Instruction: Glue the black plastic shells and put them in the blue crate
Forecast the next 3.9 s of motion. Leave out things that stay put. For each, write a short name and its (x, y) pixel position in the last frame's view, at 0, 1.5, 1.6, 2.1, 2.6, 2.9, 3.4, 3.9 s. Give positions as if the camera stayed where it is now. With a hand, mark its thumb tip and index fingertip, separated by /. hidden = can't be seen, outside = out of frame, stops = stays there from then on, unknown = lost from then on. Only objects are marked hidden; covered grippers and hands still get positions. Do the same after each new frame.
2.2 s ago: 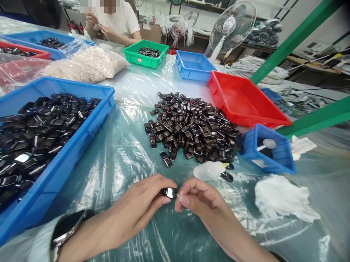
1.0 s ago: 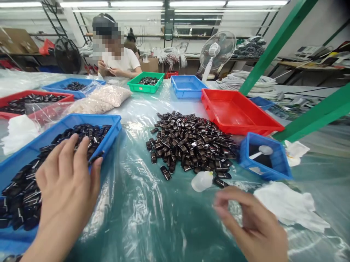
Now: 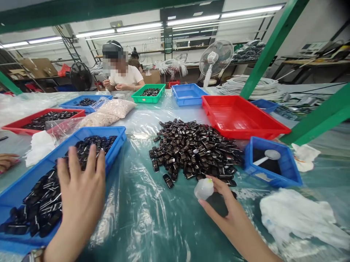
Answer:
translucent glue bottle with yellow nozzle: (204, 189) (203, 207) (201, 213) (200, 216) (199, 217) (199, 216) (197, 213) (197, 213)
black plastic shell: (155, 165) (161, 197) (160, 196) (159, 195) (159, 202) (160, 205) stops
right hand: (203, 196)/(206, 177) (201, 211)/(199, 196) (200, 220)/(195, 202) (199, 223)/(193, 202) (200, 229)/(191, 204) (202, 229)/(191, 205) (204, 224)/(190, 207) (201, 225)/(190, 205)

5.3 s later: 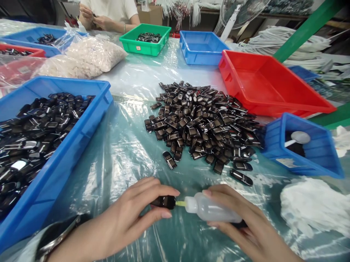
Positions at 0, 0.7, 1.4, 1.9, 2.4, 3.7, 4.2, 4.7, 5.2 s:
translucent glue bottle with yellow nozzle: (213, 209) (213, 209) (228, 180) (218, 175) (218, 175) (218, 175) (221, 180) (217, 193) (222, 225)
black plastic shell: (164, 202) (163, 202) (160, 185) (159, 182) (162, 186) hidden hidden hidden hidden
black plastic shell: (170, 160) (170, 160) (170, 160) (170, 160) (170, 160) (170, 160) (165, 167) (148, 185) (160, 186)
left hand: (168, 207)/(180, 196) (169, 209)/(180, 197) (158, 178)/(167, 195) (157, 177)/(165, 193) (160, 183)/(164, 201) (116, 177)/(116, 139) (177, 165)/(177, 165) (162, 177)/(155, 197) (161, 188)/(174, 187)
right hand: (213, 215)/(203, 196) (215, 216)/(204, 197) (216, 187)/(220, 168) (204, 212)/(193, 213) (178, 193)/(169, 200) (261, 201)/(294, 189) (217, 185)/(217, 168) (209, 196)/(212, 179) (213, 226)/(205, 199)

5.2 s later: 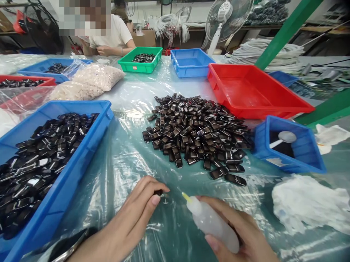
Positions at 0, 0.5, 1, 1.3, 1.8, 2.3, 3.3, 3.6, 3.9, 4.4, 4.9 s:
translucent glue bottle with yellow nozzle: (213, 224) (213, 226) (210, 228) (210, 226) (210, 226) (211, 226) (211, 225) (211, 225) (211, 226) (222, 192) (206, 183)
black plastic shell: (157, 192) (159, 196) (164, 206) (164, 208) (164, 208) (164, 203) (163, 205) (164, 205) (164, 207) (155, 184) (151, 183)
left hand: (158, 193)/(170, 192) (161, 200)/(173, 192) (164, 212)/(178, 202) (165, 214)/(179, 203) (166, 213)/(179, 203) (164, 208)/(179, 193) (162, 206)/(177, 199) (164, 208)/(178, 195) (162, 209)/(178, 198) (149, 179)/(159, 189) (153, 183)/(159, 181)
right hand: (207, 228)/(197, 201) (210, 229)/(197, 203) (201, 234)/(192, 203) (202, 233)/(191, 202) (203, 233)/(191, 203) (204, 234)/(193, 203) (207, 234)/(194, 202) (204, 231)/(193, 200) (204, 234)/(192, 201) (214, 199)/(210, 177) (198, 208)/(192, 200)

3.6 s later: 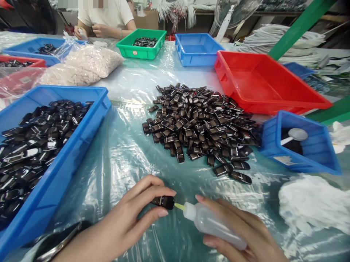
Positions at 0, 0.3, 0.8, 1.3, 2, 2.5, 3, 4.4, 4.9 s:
translucent glue bottle with yellow nozzle: (215, 226) (216, 227) (228, 190) (211, 181) (211, 181) (211, 181) (211, 181) (214, 215) (215, 222)
black plastic shell: (164, 202) (164, 203) (154, 179) (149, 179) (159, 208) (164, 224) hidden hidden hidden
black plastic shell: (146, 129) (146, 129) (146, 129) (146, 129) (146, 129) (146, 129) (146, 129) (156, 192) (155, 193)
left hand: (164, 205)/(180, 192) (162, 206)/(180, 195) (149, 174)/(159, 185) (152, 179)/(160, 176) (164, 213)/(174, 207) (170, 238)/(182, 223) unknown
right hand: (207, 230)/(196, 199) (206, 233)/(195, 200) (218, 197)/(215, 174) (201, 206)/(196, 199) (173, 206)/(175, 213) (172, 221)/(174, 216) (229, 194)/(239, 171) (207, 219)/(202, 195) (207, 223)/(203, 201)

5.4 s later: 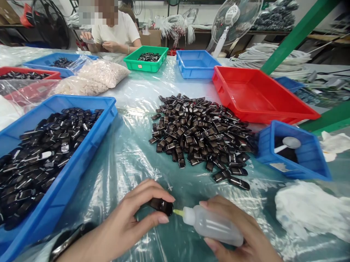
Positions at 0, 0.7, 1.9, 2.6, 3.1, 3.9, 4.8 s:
translucent glue bottle with yellow nozzle: (214, 226) (214, 225) (213, 222) (213, 220) (213, 218) (210, 182) (210, 182)
black plastic shell: (161, 206) (161, 207) (163, 204) (164, 203) (165, 205) (147, 180) (159, 216)
left hand: (167, 212)/(174, 205) (168, 214)/(176, 204) (163, 209)/(176, 202) (160, 207)/(177, 196) (159, 206)/(177, 196) (147, 179)/(156, 177) (158, 214)/(171, 212)
right hand: (205, 228)/(200, 206) (206, 230)/(200, 207) (207, 227)/(201, 205) (210, 228)/(201, 204) (210, 226)/(200, 205) (203, 201)/(196, 192) (172, 217)/(178, 217)

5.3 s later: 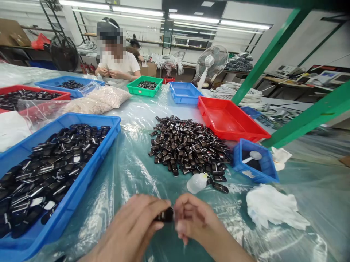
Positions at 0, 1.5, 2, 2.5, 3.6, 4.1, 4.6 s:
translucent glue bottle with yellow nozzle: (197, 183) (195, 198) (204, 205) (203, 214) (203, 216) (203, 218) (203, 220)
black plastic shell: hidden (152, 195) (159, 195) (159, 193) (165, 210) stops
left hand: (149, 214)/(161, 202) (161, 191)/(154, 204) (162, 194)/(165, 202) (160, 193)/(167, 190) (166, 214)/(175, 207) stops
right hand: (176, 223)/(177, 212) (194, 205)/(191, 190) (200, 209)/(195, 194) (201, 224)/(193, 200) (196, 232)/(190, 203) (196, 233)/(190, 206) (198, 232)/(191, 206)

